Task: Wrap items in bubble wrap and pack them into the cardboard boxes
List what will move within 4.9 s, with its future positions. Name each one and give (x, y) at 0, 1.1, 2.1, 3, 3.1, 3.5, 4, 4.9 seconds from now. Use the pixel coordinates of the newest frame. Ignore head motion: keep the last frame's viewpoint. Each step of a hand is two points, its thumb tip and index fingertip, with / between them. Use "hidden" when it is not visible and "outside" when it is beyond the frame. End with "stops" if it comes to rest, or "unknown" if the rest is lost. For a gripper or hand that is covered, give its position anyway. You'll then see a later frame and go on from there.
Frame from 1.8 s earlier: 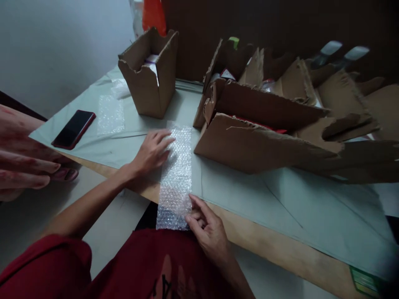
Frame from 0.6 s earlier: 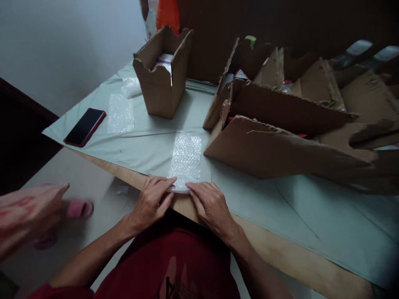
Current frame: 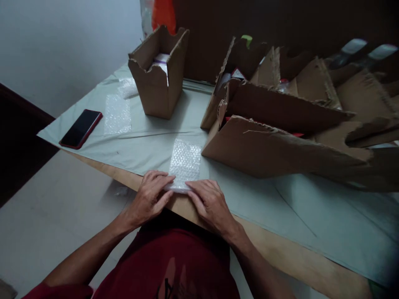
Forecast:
narrow bubble wrap strip: (184, 169) (180, 171) hidden (239, 126) stops
cardboard box with red snack packets: (277, 135) (277, 135) (277, 135) (277, 135) (274, 140) (259, 185) (273, 179) (182, 107)
left hand: (171, 189)/(177, 177) (169, 181)/(167, 171) (222, 143)/(234, 145) (222, 154)/(209, 119) (233, 152)/(217, 120) (209, 201)/(195, 171) (218, 200)/(208, 178) (198, 167)/(178, 138)
right hand: (190, 189)/(182, 184) (191, 177)/(184, 169) unknown

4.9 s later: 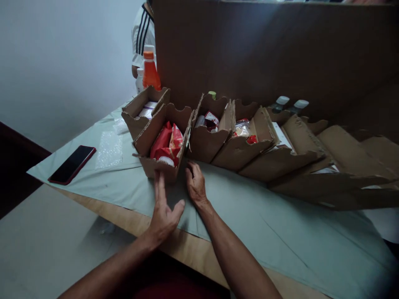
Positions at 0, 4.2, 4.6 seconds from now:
cardboard box with red snack packets: (165, 145) (176, 118) (176, 118)
wide bubble wrap sheet: (120, 126) (122, 141) (169, 224)
left hand: (180, 198)/(161, 172) (122, 148)/(122, 147) (159, 236)/(165, 237)
right hand: (187, 168)/(183, 162) (237, 200)/(238, 201) (258, 216)/(255, 209)

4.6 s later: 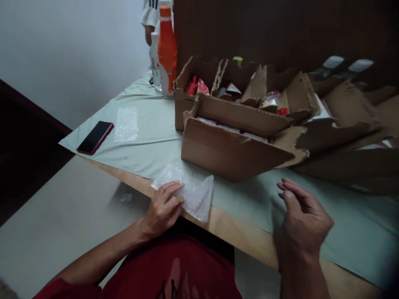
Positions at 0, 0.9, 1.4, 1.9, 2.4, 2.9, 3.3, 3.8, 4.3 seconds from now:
wide bubble wrap sheet: (187, 191) (204, 195) (208, 197) (224, 217) (215, 217) (215, 216) (213, 216) (218, 201) (215, 200)
left hand: (177, 201)/(184, 202) (196, 196)/(202, 187) (193, 209)/(200, 192) (191, 192)/(190, 193) (197, 199)/(208, 188) (199, 206)/(207, 191) (166, 221)/(190, 208) (189, 190)/(193, 175) (185, 193)/(189, 176)
right hand: (282, 190)/(278, 184) (215, 203)/(210, 189) (241, 212)/(229, 205) (277, 208)/(268, 201) (237, 209)/(230, 196) (273, 261)/(262, 236) (257, 251)/(243, 238) (259, 215)/(261, 208) (250, 200)/(248, 199)

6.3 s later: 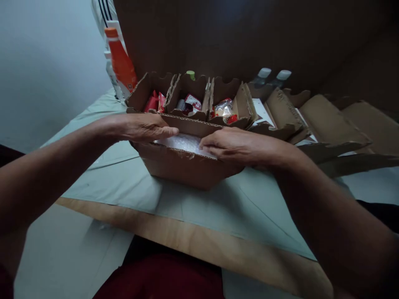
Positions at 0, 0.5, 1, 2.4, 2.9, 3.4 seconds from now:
cardboard box with white and purple packs: (187, 158) (187, 158) (184, 184) (218, 166) (103, 166) (77, 159)
left hand: (183, 139)/(159, 137) (141, 164)/(126, 133) (143, 210)/(138, 182) (163, 213)/(143, 138) (103, 214)/(53, 188) (106, 202)/(40, 193)
right hand: (204, 146)/(212, 156) (234, 188)/(238, 168) (213, 207)/(216, 189) unknown

